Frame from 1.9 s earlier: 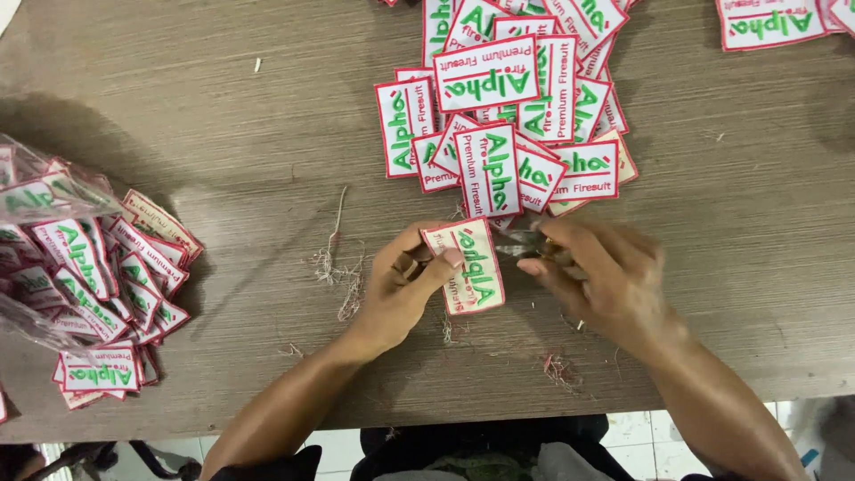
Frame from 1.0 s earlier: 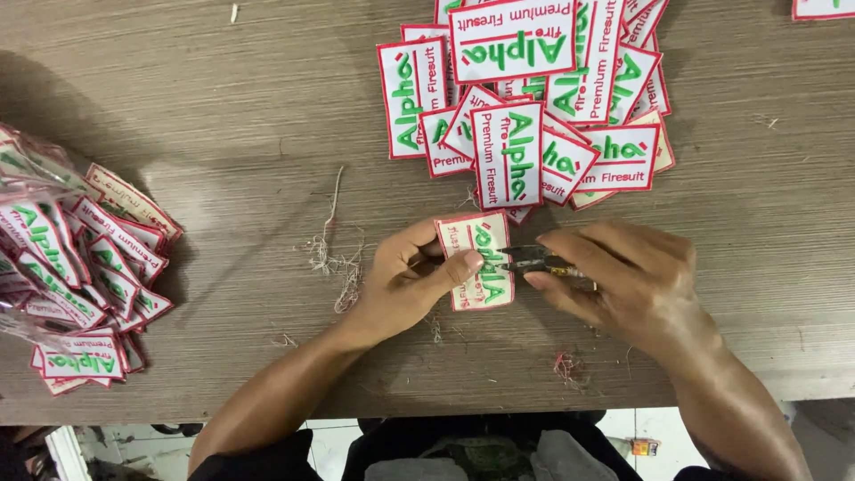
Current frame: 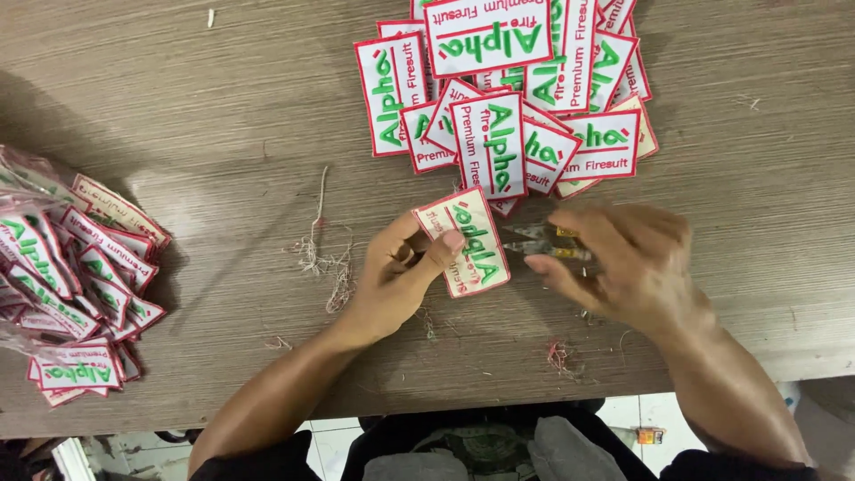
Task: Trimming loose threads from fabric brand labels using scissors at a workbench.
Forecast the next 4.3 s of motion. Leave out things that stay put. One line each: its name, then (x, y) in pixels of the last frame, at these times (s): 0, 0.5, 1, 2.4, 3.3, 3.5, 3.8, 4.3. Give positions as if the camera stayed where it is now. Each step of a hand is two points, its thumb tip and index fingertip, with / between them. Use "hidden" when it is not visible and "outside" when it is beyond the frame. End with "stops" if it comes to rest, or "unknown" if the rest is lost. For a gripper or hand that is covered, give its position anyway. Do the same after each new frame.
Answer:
yellow-handled thread snips: (550, 242) (544, 288) (538, 263) (550, 254) (535, 245) (531, 246) (523, 247) (538, 254)
red-bordered Alpha fabric label: (464, 242) (461, 240) (464, 246) (471, 235) (440, 210) (443, 213) (448, 220) (442, 214)
left hand: (459, 240)/(467, 221) (461, 240)/(469, 228) (465, 244)/(476, 242) (362, 185)/(370, 166) (458, 244)/(453, 222) (463, 247)/(459, 227) (470, 252)/(467, 236) (460, 245)/(462, 235)
right hand: (532, 254)/(559, 227) (530, 298)/(546, 264) (511, 265)/(545, 248) (514, 237)/(518, 263) (514, 249)/(545, 230) (506, 250)/(539, 229) (505, 257)/(534, 238) (520, 266)/(546, 247)

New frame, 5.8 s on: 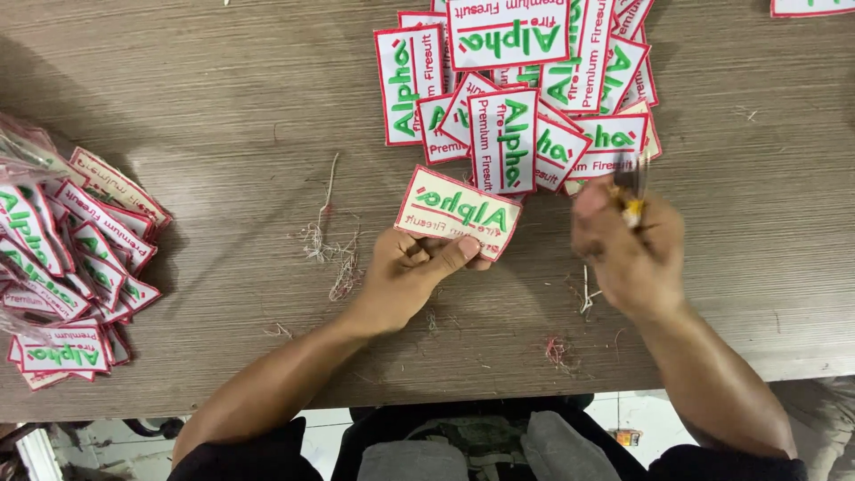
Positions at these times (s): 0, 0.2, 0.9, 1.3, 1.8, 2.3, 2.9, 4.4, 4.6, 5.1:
yellow-handled thread snips: (631, 195) (572, 225) (545, 251) (546, 254) (635, 217) (584, 227) (551, 308) (617, 215) (594, 241) (531, 262)
red-bordered Alpha fabric label: (458, 214) (454, 210) (440, 219) (449, 223) (458, 230) (480, 227) (490, 210) (531, 232) (522, 233) (514, 238)
left hand: (475, 246)/(478, 240) (469, 237)/(468, 224) (472, 255)/(469, 224) (476, 262)/(475, 232) (484, 269)/(480, 241) (467, 233)/(469, 219) (444, 232)/(469, 200) (486, 280)/(479, 217) (482, 271)/(487, 253) (478, 270)/(489, 249)
right hand: (586, 197)/(575, 209) (569, 241)/(565, 219) (529, 260)/(550, 244) (535, 256)/(554, 251) (590, 213)/(575, 216) (531, 238)/(538, 234) (536, 269)/(534, 268) (559, 209)/(561, 226) (553, 228)/(561, 221) (513, 266)/(538, 244)

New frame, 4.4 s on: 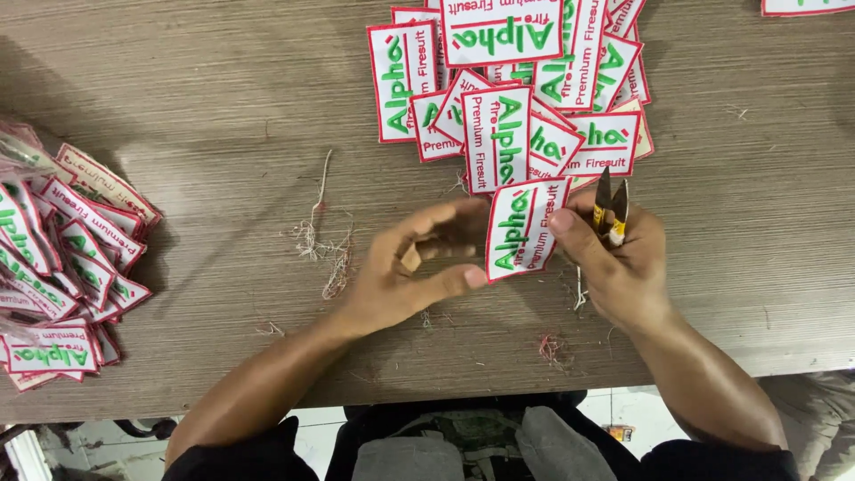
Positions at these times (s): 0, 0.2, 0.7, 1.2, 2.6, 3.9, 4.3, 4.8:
yellow-handled thread snips: (611, 211) (587, 238) (525, 259) (592, 218) (554, 251) (525, 245) stops
red-bordered Alpha fabric label: (525, 228) (517, 230) (509, 235) (514, 237) (485, 248) (491, 247) stops
left hand: (480, 277)/(473, 214) (477, 268)/(481, 250) (472, 267)/(483, 246) (474, 263)/(483, 244) (467, 241)/(468, 217) (472, 244)/(470, 222) (475, 243)/(471, 219) (479, 243)/(479, 224)
right hand: (553, 206)/(554, 223) (547, 225)/(555, 218) (507, 262)/(532, 240) (555, 225)/(561, 210) (519, 248)/(522, 253) (506, 257)/(536, 241) (505, 254)/(535, 240) (508, 259)/(529, 250)

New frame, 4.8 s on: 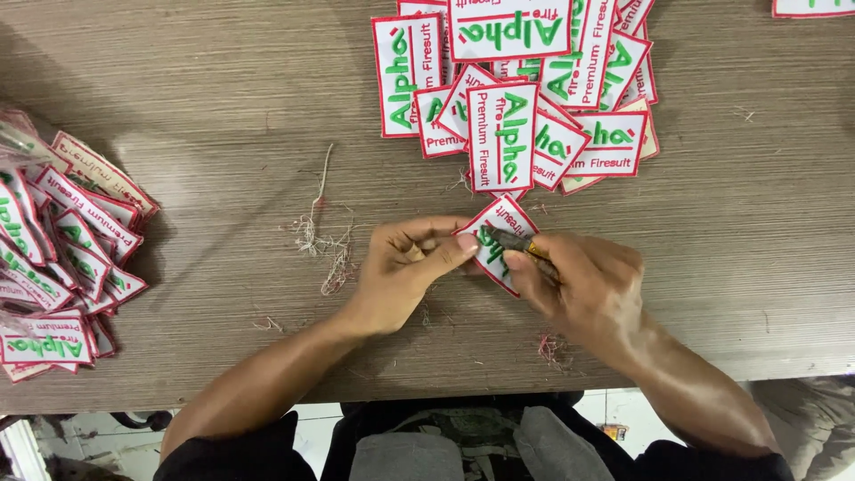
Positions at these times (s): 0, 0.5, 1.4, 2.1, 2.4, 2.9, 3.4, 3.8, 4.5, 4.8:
yellow-handled thread snips: (525, 247) (534, 243) (528, 244) (551, 235) (535, 258) (571, 218) (559, 243) (569, 238) (618, 207) (619, 197)
red-bordered Alpha fabric label: (500, 244) (497, 245) (496, 246) (495, 252) (484, 259) (480, 232) (482, 229) (486, 229) (575, 46) (575, 46)
left hand: (483, 244)/(483, 224) (474, 243)/(480, 223) (474, 243)/(478, 222) (478, 239)/(483, 219) (472, 241)/(470, 213) (483, 257)/(479, 230) (488, 273)/(484, 229) (495, 294)/(495, 256) (421, 316)/(391, 225) (297, 262)/(226, 206)
right hand: (512, 260)/(533, 252) (518, 254)/(544, 245) (514, 257)/(540, 246) (526, 249)/(538, 242) (504, 259)/(512, 269) (536, 218)/(528, 246) (520, 239)/(516, 245) (525, 233)/(521, 240) (575, 200)/(564, 191) (577, 193)/(565, 191)

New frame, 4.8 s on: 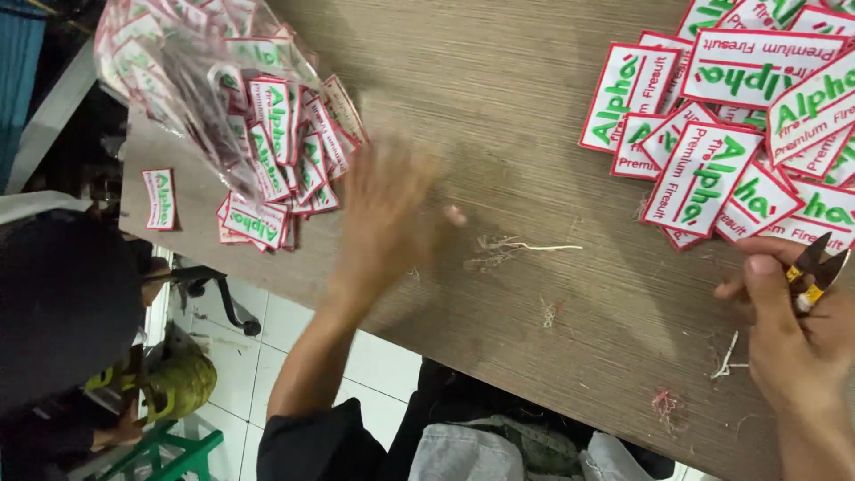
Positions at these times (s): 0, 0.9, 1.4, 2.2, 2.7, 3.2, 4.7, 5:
yellow-handled thread snips: (815, 274) (800, 272) (794, 272) (830, 273) (777, 275) (794, 183) outside outside
red-bordered Alpha fabric label: (818, 114) (818, 114) (818, 114) (818, 114) (818, 114) outside outside outside
large pile of Alpha labels: (741, 104) (741, 104) (741, 104) (741, 104) (822, 33) outside outside outside
small stack of Alpha labels: (255, 222) (255, 222) (350, 234) (494, 144) (497, 137) (497, 137) (497, 137) (487, 142)
left hand: (461, 224)/(432, 159) (269, 231)/(270, 229) (361, 242)/(300, 205) (535, 242)/(511, 159) (631, 270)/(652, 177) (686, 178)/(690, 117) (754, 22)/outside (518, 124)/(522, 86)
right hand: (761, 254)/(744, 250) (752, 255)/(736, 249) (746, 254)/(730, 247) (780, 256)/(758, 245) (743, 254)/(750, 230) (771, 177)/(807, 117) outside outside

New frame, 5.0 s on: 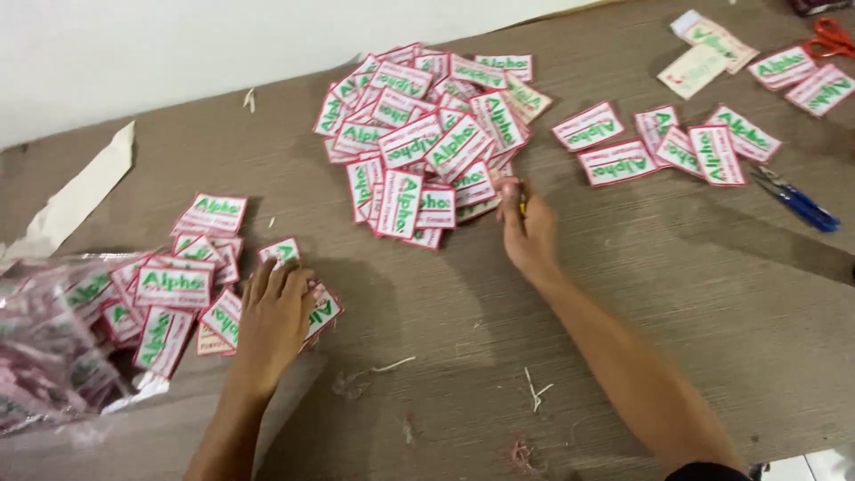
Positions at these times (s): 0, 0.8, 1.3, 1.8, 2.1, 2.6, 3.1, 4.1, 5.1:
yellow-handled thread snips: (521, 200) (518, 210) (448, 276) (457, 266) (467, 239) (466, 232) (460, 264) (463, 263) (444, 290)
red-bordered Alpha fabric label: hidden (304, 309) (406, 305) (414, 301) (407, 308) (406, 305) (394, 300) (386, 281) (400, 300)
left hand: (317, 292)/(308, 268) (316, 283)/(307, 278) (391, 271)/(391, 258) (403, 284)/(404, 292) (401, 289)/(403, 296) (400, 289)/(401, 285) (415, 326)/(402, 299) (396, 282)/(394, 275) (402, 293)/(408, 286)
right hand: (512, 184)/(495, 187) (502, 191)/(490, 194) (424, 291)/(429, 261) (433, 253)/(438, 264) (440, 239)/(436, 252) (446, 236)/(445, 246) (423, 276)/(423, 264) (463, 271)/(453, 265) (430, 292)/(441, 276)

